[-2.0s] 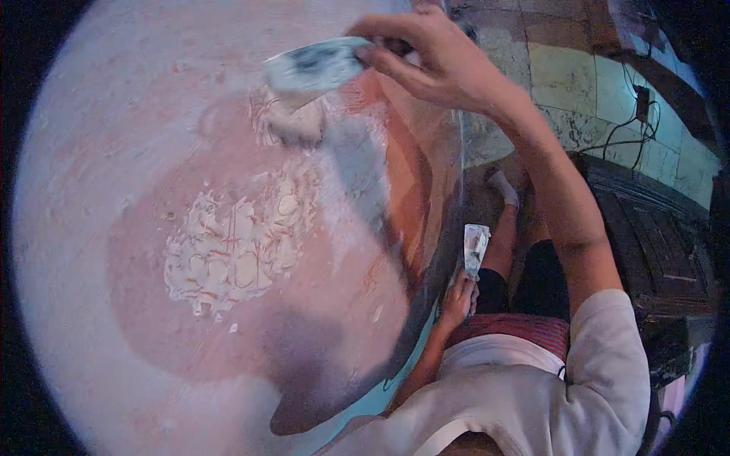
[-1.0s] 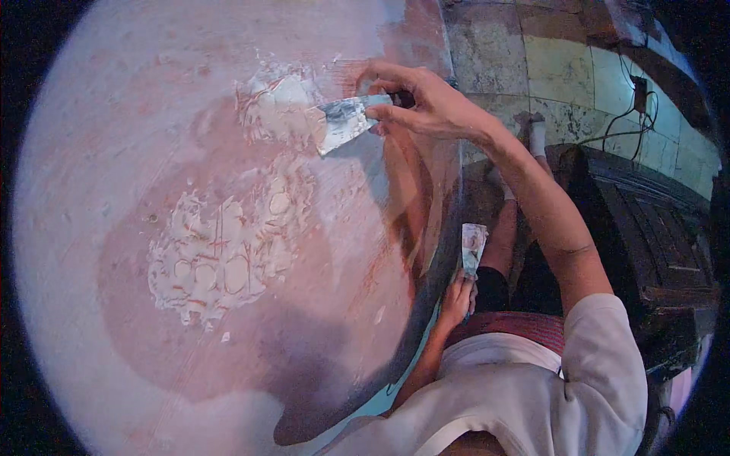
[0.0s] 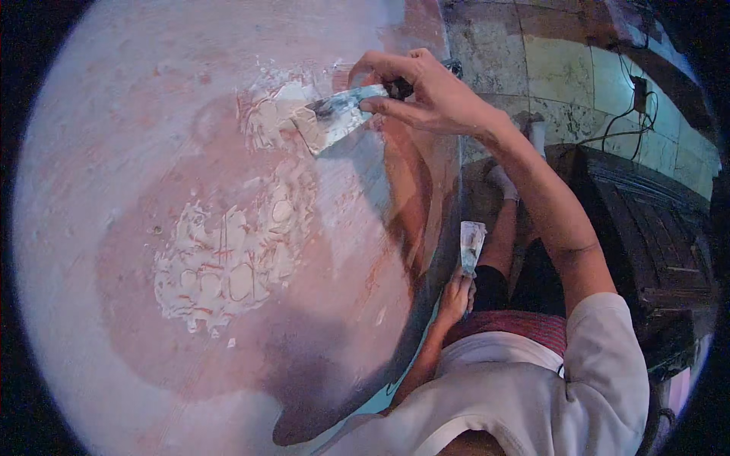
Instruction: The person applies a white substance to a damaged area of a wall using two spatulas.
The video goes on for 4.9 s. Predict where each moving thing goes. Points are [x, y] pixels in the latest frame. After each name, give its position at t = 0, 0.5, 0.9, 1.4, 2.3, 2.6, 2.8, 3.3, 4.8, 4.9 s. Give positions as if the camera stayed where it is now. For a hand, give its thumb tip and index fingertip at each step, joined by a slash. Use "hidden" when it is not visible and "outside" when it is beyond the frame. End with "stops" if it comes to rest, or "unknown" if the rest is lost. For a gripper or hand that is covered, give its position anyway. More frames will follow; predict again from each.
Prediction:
metal putty knife with dark handle: [358, 105] [336, 108] [336, 110] [328, 108] [334, 101] [323, 102] [324, 118] [373, 66] [372, 119] [368, 122]
right hand: [369, 103]/[358, 76] [349, 106]/[337, 84] [349, 107]/[337, 86] [344, 107]/[335, 85] [348, 99]/[342, 76] [345, 104]/[335, 80] [348, 105]/[332, 75] [385, 69]/[385, 44] [382, 132]/[382, 100] [379, 141]/[381, 104]

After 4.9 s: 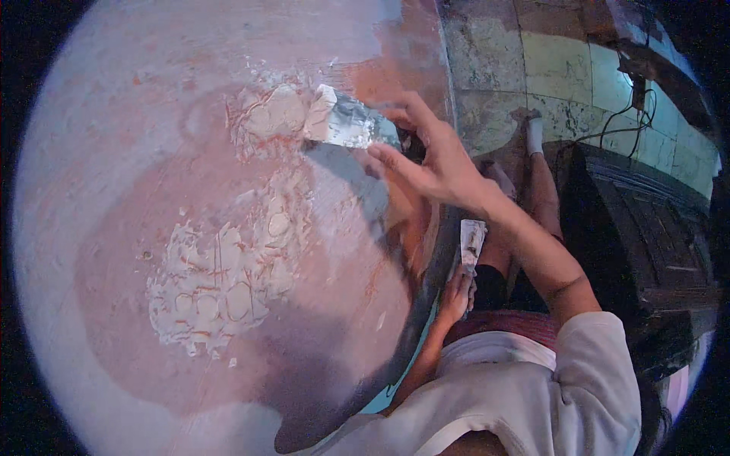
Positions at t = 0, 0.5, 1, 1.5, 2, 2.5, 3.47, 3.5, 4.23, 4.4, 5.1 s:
metal putty knife with dark handle: [366, 129] [364, 131] [358, 142] [378, 93] [517, 176] [535, 202] [394, 304] [391, 306] [381, 311] [376, 309] [492, 290]
metal putty knife with paste-smeared blade: [469, 263] [470, 266] [470, 267] [471, 267] [458, 265] [460, 267] [459, 281] [460, 280] [455, 281] [458, 282] [448, 296]
left hand: [469, 270]/[474, 271] [470, 269]/[473, 271] [464, 269]/[471, 269] [469, 268]/[475, 272] [458, 272]/[462, 271] [462, 274]/[462, 272] [460, 286]/[458, 279] [460, 285]/[458, 277] [459, 285]/[459, 283] [463, 287]/[463, 285] [448, 302]/[454, 299]
right hand: [378, 149]/[379, 110] [361, 145]/[369, 114] [357, 159]/[368, 123] [378, 116]/[391, 70] [514, 176]/[508, 156] [540, 201]/[530, 188] [414, 309]/[406, 298] [403, 316]/[395, 305] [396, 324]/[387, 315] [391, 321]/[382, 312] [499, 298]/[500, 284]

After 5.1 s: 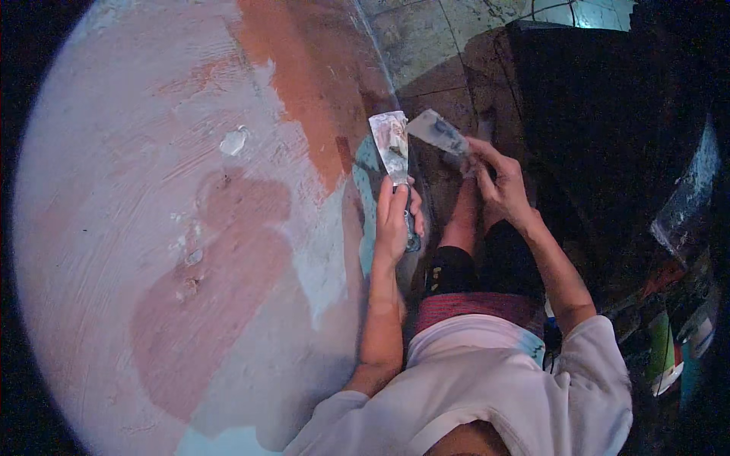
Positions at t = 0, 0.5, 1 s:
metal putty knife with dark handle: [459, 148] [445, 147] [435, 153]
right hand: [474, 160]/[464, 132] [476, 163]/[445, 131] [462, 169]/[434, 136]

